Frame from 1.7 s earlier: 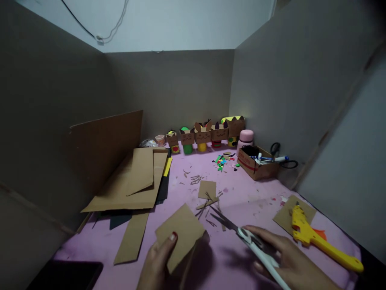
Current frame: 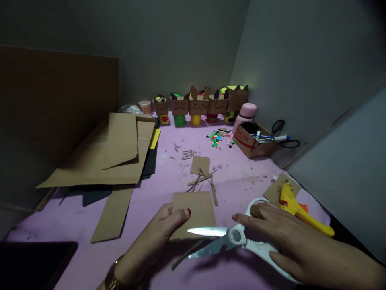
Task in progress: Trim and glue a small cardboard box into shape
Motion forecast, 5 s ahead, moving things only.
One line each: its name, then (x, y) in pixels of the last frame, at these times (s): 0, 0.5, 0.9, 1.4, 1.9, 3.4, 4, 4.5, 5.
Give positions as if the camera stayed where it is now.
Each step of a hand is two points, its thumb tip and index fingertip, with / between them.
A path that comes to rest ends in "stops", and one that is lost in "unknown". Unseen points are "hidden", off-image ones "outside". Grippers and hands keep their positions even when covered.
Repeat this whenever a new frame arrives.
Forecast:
left hand: (194, 208)/(200, 208) (194, 206)/(202, 208) (194, 208)/(197, 209) (192, 211)/(199, 214) (193, 213)/(196, 215) (191, 208)/(195, 212) (192, 208)/(198, 211) (191, 207)/(198, 208) (191, 205)/(205, 204)
right hand: (278, 252)/(232, 224) (275, 248)/(234, 226) (276, 246)/(236, 229) (276, 246)/(236, 233) (273, 242)/(238, 230) (264, 228)/(232, 224) (261, 229)/(240, 230) (262, 223)/(234, 220) (262, 229)/(233, 227)

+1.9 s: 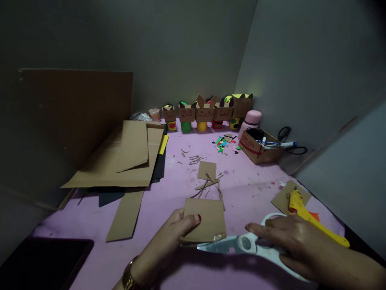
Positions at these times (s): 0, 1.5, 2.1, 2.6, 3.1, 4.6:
white-handled scissors: (249, 243) (243, 243) (245, 243) (243, 239) (239, 242) (240, 245)
small cardboard box: (204, 222) (206, 221) (207, 222) (205, 221) (209, 220) (213, 222)
left hand: (203, 215)/(206, 216) (200, 211)/(204, 215) (201, 211)/(207, 213) (200, 209)/(207, 210) (200, 207)/(214, 207) (202, 208)/(219, 210)
right hand: (283, 249)/(246, 235) (273, 233)/(241, 228) (270, 234)/(248, 234) (271, 228)/(242, 224) (271, 233)/(242, 231) (270, 234)/(245, 234)

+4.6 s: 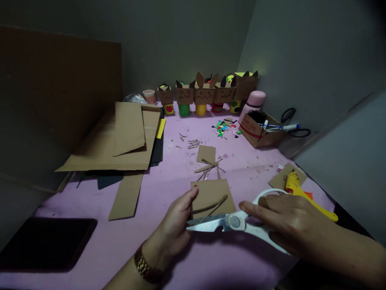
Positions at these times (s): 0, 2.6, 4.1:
white-handled scissors: (238, 221) (255, 196) (254, 200)
small cardboard box: (212, 201) (197, 208) (213, 215)
left hand: (201, 189)/(217, 191) (185, 221)/(187, 207) (176, 215)/(177, 201)
right hand: (266, 210)/(242, 211) (248, 207)/(237, 190) (234, 217)/(237, 189)

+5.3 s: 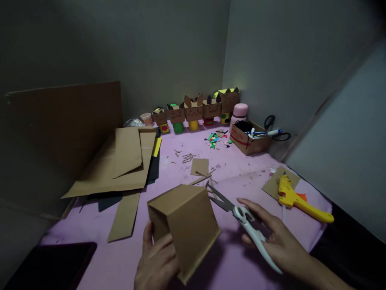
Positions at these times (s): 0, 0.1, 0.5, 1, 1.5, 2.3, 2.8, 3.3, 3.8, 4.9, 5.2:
white-handled scissors: (242, 216) (247, 218) (255, 234) (245, 234) (243, 234) (240, 237) (239, 237) (237, 235) (240, 239) (233, 239) (232, 238)
small cardboard box: (184, 229) (191, 220) (201, 220) (199, 220) (198, 220) (201, 222) (201, 221) (200, 220) (201, 222) stops
left hand: (174, 249)/(170, 237) (178, 247)/(175, 243) (194, 239)/(193, 242) (194, 239)/(199, 231) (192, 238)/(198, 234) (196, 245)/(203, 231) (196, 245)/(203, 229) (196, 243)/(203, 231) (196, 246)/(204, 232) (199, 249)/(208, 237) (197, 246)/(207, 232)
right hand: (242, 236)/(234, 204) (248, 241)/(239, 209) (291, 251)/(253, 222) (281, 248)/(241, 224) (278, 244)/(241, 224) (276, 240)/(239, 224) (273, 239)/(239, 226) (272, 238)/(238, 226) (274, 237)/(240, 227) (265, 232)/(233, 227) (258, 224)/(233, 224)

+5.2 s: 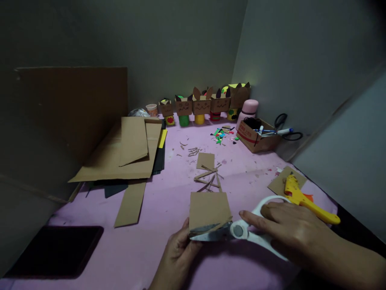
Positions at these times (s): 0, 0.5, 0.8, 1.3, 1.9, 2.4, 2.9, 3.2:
white-handled scissors: (240, 230) (253, 194) (248, 207) (242, 206) (231, 199) (242, 202) (249, 221) (245, 222)
small cardboard box: (209, 213) (203, 211) (202, 211) (203, 220) (199, 230) (201, 238) (206, 243) (205, 243)
left hand: (203, 235)/(213, 223) (201, 234)/(207, 221) (199, 230)/(202, 215) unknown
right hand: (267, 218)/(241, 217) (268, 212)/(250, 185) (239, 224)/(234, 199) (231, 224)/(227, 197) (222, 221)/(220, 191) (244, 226)/(234, 194) (283, 239)/(247, 213) (280, 238)/(244, 214)

